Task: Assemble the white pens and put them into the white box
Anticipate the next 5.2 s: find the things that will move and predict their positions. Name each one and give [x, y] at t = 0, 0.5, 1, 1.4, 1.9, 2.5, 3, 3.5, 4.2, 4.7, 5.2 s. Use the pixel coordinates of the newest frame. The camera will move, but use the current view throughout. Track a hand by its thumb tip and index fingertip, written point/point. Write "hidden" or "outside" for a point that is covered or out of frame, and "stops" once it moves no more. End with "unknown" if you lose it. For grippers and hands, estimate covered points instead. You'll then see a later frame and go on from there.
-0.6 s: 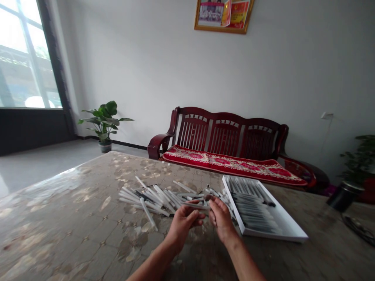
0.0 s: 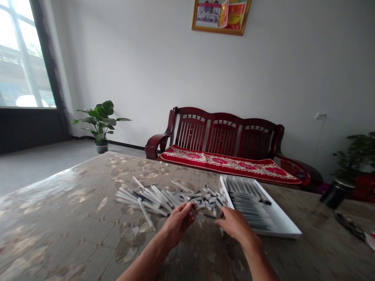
white pen: [194, 213] [180, 201] [180, 201] [186, 204] [193, 204] [258, 207] hidden hidden hidden hidden hidden
left hand: [193, 202]/[194, 205] [184, 200]/[182, 200] [186, 200]/[183, 200] [189, 202]/[185, 202] [193, 205]/[190, 204] [175, 196]/[177, 196] [172, 197]/[174, 198] [174, 197]/[176, 198] [179, 195]/[180, 202] [179, 198]/[179, 201] [185, 200]/[184, 203]
right hand: [219, 220]/[220, 219] [207, 200]/[207, 200] [205, 200]/[205, 201] [201, 204]/[202, 205] [200, 208]/[195, 206] [261, 208]/[256, 208] [209, 199]/[205, 199] [199, 198]/[198, 198] [209, 215]/[206, 213] [207, 198]/[206, 198] [197, 204]/[196, 203]

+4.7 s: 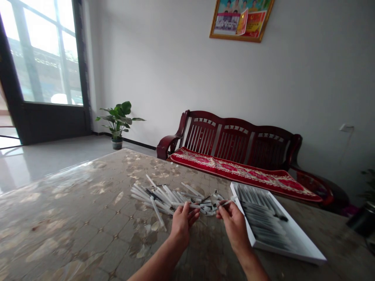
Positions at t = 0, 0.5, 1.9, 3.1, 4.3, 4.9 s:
white pen: [190, 206] [196, 207] [193, 206] [195, 207] [198, 207] [201, 210]
left hand: [190, 201]/[190, 204] [196, 204]/[195, 206] [191, 202]/[192, 204] [197, 204]/[196, 207] [199, 205]/[198, 208] [202, 207]/[199, 209]
right hand: [220, 205]/[218, 205] [209, 209]/[207, 209] [236, 219]/[231, 218] [212, 212]/[212, 207] [213, 211]/[211, 208] [213, 211]/[210, 215]

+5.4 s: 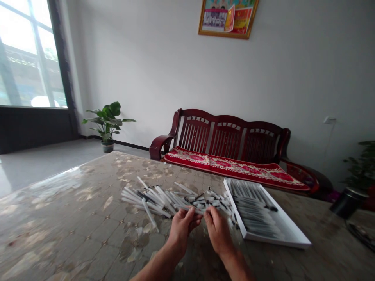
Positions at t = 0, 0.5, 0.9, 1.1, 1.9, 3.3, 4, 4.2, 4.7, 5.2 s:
white pen: [195, 211] [197, 212] [197, 215] [199, 235] [196, 215] [193, 206] [208, 202] [236, 196] [247, 186] hidden
left hand: [197, 207]/[194, 210] [198, 209]/[195, 210] [202, 210]/[206, 229] [206, 224]/[206, 240] [197, 205]/[192, 212] [194, 205]/[189, 206] [200, 210]/[194, 205] [199, 209]/[194, 207] [197, 207]/[193, 208] [195, 209]/[191, 210]
right hand: [206, 210]/[204, 217] [207, 206]/[205, 223] [212, 206]/[215, 227] [212, 209]/[217, 229] [233, 220]/[228, 218] [207, 209]/[207, 211] [217, 205]/[211, 204] [236, 197]/[230, 195] [255, 180]/[249, 182] [240, 183]/[230, 177]

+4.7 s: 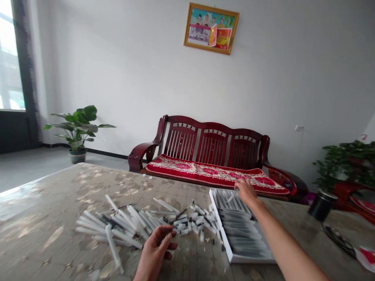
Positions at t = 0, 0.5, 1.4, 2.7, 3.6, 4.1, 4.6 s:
white pen: hidden hidden hidden [164, 205] [161, 205] [147, 229] [150, 224]
thin black pen refills: [170, 230] [169, 233] [165, 225] [156, 227] [155, 230] hidden hidden
left hand: [176, 231]/[172, 230] [174, 232]/[170, 232] [164, 226]/[162, 226] [154, 220]/[159, 226] [152, 223]/[153, 224] [151, 223]/[153, 225] [154, 220]/[155, 222]
right hand: [240, 189]/[234, 191] [226, 192]/[216, 187] [189, 209]/[184, 209] [175, 210]/[171, 212] [174, 207]/[171, 207] [176, 219]/[180, 218] [186, 218]/[186, 211]

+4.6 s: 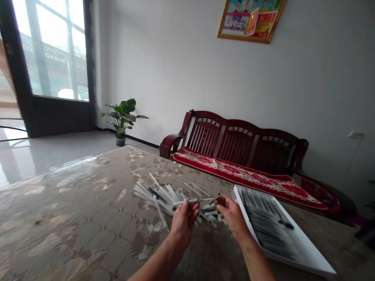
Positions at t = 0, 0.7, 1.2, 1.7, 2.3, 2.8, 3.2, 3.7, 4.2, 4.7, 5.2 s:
white pen: [186, 202] [188, 205] [193, 207] [200, 211] [203, 214] [206, 216] [207, 216] [209, 218] [213, 240] [217, 228] [199, 210]
small pen tip: hidden hidden [234, 226] [219, 215] [218, 219] hidden hidden hidden hidden hidden hidden
left hand: [188, 200]/[190, 201] [191, 201]/[191, 204] [197, 204]/[197, 208] [205, 211]/[203, 212] [208, 212]/[205, 214] [211, 213]/[208, 217] [212, 214]/[209, 217] [215, 218]/[210, 219] [222, 227]/[226, 257] [224, 227]/[221, 242] [203, 205]/[199, 209]
right hand: [217, 205]/[215, 199] [246, 224]/[239, 224] [238, 228]/[234, 227] [220, 217]/[220, 215] [220, 219]/[218, 218] [221, 219]/[217, 226] [220, 219]/[219, 228] [223, 216]/[220, 232] [229, 218]/[232, 239] [226, 215]/[224, 228] [217, 226]/[214, 226]

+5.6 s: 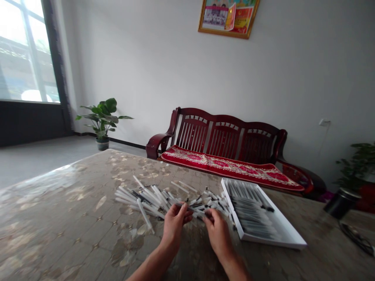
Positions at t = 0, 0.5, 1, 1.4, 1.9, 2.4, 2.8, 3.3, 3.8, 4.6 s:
white pen: [186, 208] [190, 210] [193, 211] [198, 211] [202, 212] [263, 190] [254, 185] hidden hidden hidden
thin black pen refills: hidden hidden hidden hidden hidden [201, 217] [193, 206] [193, 205] [178, 202] [178, 203]
left hand: [189, 203]/[186, 207] [190, 204]/[187, 207] [194, 208]/[191, 209] [195, 207]/[192, 210] [200, 215]/[199, 216] [200, 215]/[198, 214] [189, 210]/[187, 208] [191, 206]/[189, 209] [180, 199]/[179, 200] [175, 197]/[176, 204]
right hand: [204, 214]/[203, 215] [206, 216]/[201, 213] [204, 219]/[199, 216] [205, 219]/[204, 206] [206, 211]/[204, 209] [260, 179]/[260, 184] [252, 185]/[253, 188] [216, 185]/[213, 184] [196, 190]/[195, 190] [198, 204]/[196, 205]

